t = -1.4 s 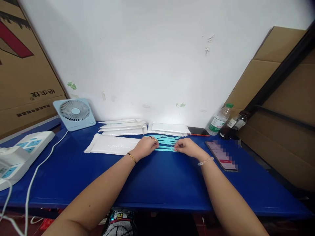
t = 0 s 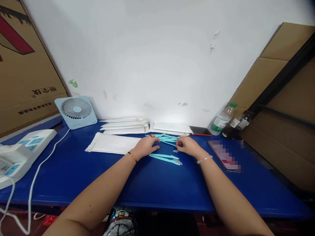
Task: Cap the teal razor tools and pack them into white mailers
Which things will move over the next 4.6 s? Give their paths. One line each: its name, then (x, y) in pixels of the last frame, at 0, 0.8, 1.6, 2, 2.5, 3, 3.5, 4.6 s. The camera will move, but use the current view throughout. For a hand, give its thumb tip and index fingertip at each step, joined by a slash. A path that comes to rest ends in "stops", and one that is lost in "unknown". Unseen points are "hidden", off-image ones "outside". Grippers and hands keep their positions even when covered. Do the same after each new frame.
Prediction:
teal razor tool: hidden hidden hidden (168, 144) (166, 147) (166, 151) hidden hidden
clear razor cap: hidden (177, 150) (184, 158) stops
left hand: (159, 147)/(160, 142) (159, 148)/(158, 151) (160, 152)/(159, 152) (161, 149)/(162, 144) (159, 146)/(157, 149) (160, 146)/(159, 142) (157, 143)/(156, 147) (160, 144)/(158, 147)

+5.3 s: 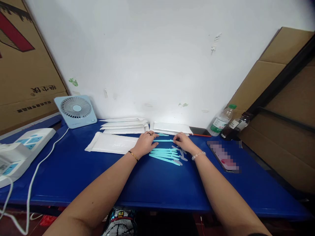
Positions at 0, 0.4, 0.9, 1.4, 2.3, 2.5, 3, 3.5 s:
teal razor tool: hidden hidden (161, 135) (161, 140) (164, 144) hidden hidden hidden
left hand: (158, 143)/(159, 136) (157, 142)/(156, 145) (154, 139)/(156, 136) (153, 141)/(157, 139) (159, 145)/(158, 146) (158, 142)/(158, 140) (156, 140)/(156, 142) (158, 143)/(156, 145)
right hand: (174, 141)/(174, 141) (175, 142)/(175, 143) (182, 141)/(181, 142) (178, 141)/(177, 142) (182, 142)/(183, 145) (183, 144)/(184, 146) (176, 140)/(175, 141) (179, 142)/(182, 146)

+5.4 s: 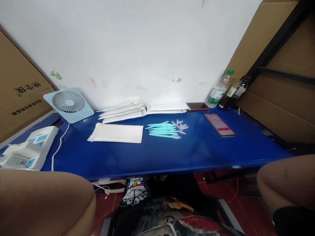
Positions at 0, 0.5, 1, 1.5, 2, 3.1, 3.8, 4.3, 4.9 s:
teal razor tool: hidden hidden hidden (162, 123) (162, 118) (162, 118) (165, 117) hidden hidden

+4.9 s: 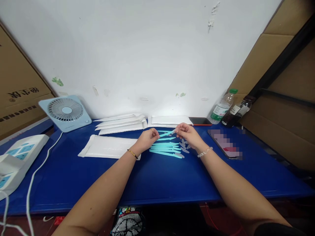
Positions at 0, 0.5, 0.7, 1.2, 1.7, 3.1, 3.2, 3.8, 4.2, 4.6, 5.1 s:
teal razor tool: hidden hidden hidden hidden hidden (167, 144) (167, 144) (166, 138) (165, 136) (166, 135) (167, 134)
teal razor tool: hidden hidden hidden (166, 141) (162, 135) hidden hidden hidden hidden hidden hidden
left hand: (160, 137)/(158, 138) (158, 136)/(157, 130) (159, 140)/(158, 139) (157, 140)/(157, 142) (153, 136)/(153, 137) (160, 146)/(159, 143) (159, 145)/(158, 145) (156, 138)/(156, 141) (155, 136)/(155, 139) (158, 138)/(158, 135) (158, 143)/(158, 145)
right hand: (176, 131)/(177, 130) (180, 128)/(182, 128) (180, 129)/(180, 129) (170, 135)/(171, 136) (179, 129)/(178, 128) (182, 132)/(183, 134) (182, 138)/(185, 140) (179, 138)/(179, 137) (178, 136)/(178, 135) (175, 136)/(175, 135) (182, 147)/(183, 146)

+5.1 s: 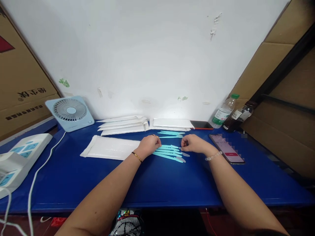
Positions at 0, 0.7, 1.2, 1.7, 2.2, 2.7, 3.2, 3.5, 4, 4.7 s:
teal razor tool: hidden hidden hidden hidden hidden hidden (168, 145) (168, 143) (169, 137) hidden
teal razor tool: hidden hidden hidden (168, 148) (169, 144) (170, 140) hidden hidden hidden hidden
left hand: (160, 146)/(159, 148) (157, 142)/(156, 143) (161, 142)/(161, 141) (161, 147)/(160, 149) (161, 144)/(159, 145) (164, 144)/(163, 140) (162, 146)/(161, 147) (161, 144)/(160, 145) (161, 140)/(160, 141) (166, 152)/(165, 148)
right hand: (183, 150)/(184, 149) (179, 144)/(179, 144) (177, 144)/(176, 144) (192, 151)/(192, 150) (180, 147)/(182, 147) (178, 142)/(178, 143) (191, 144)/(189, 143) (185, 141)/(184, 138) (180, 133)/(181, 134) (181, 141)/(183, 141)

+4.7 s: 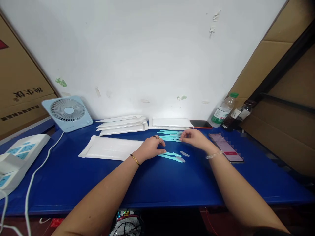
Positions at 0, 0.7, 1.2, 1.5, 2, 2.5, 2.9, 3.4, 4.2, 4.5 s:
white padded mailer: (110, 148) (110, 148) (110, 148) (110, 148) (110, 148) (110, 148) (110, 148) (112, 148) (126, 134) (140, 132)
teal razor tool: (167, 157) (167, 157) (167, 157) (171, 157) (166, 147) (166, 146) (167, 146) hidden hidden hidden
teal razor tool: (168, 154) (168, 146) (168, 144) hidden hidden hidden hidden hidden hidden hidden
clear razor cap: (185, 154) (178, 147) (175, 145) hidden hidden hidden hidden hidden hidden hidden
clear razor cap: (181, 159) (181, 159) (181, 159) (180, 158) (176, 148) (175, 147) (174, 146) hidden hidden hidden
bunch of teal razor tools: hidden hidden hidden hidden hidden hidden hidden (164, 137) (171, 133) (186, 125)
left hand: (166, 151)/(165, 147) (161, 147)/(159, 147) (164, 144)/(163, 141) (165, 156)/(163, 153) (159, 147)/(156, 148) (159, 147)/(156, 147) (163, 147)/(160, 148) (135, 159)/(143, 135) (131, 116)/(129, 114) (117, 115)/(116, 115)
right hand: (180, 141)/(182, 140) (178, 150)/(179, 150) (176, 146)/(176, 146) (184, 162)/(182, 155) (182, 150)/(178, 150) (178, 147)/(174, 148) (176, 146)/(172, 145) (171, 146)/(171, 129) (178, 141)/(176, 137) (178, 130)/(179, 129)

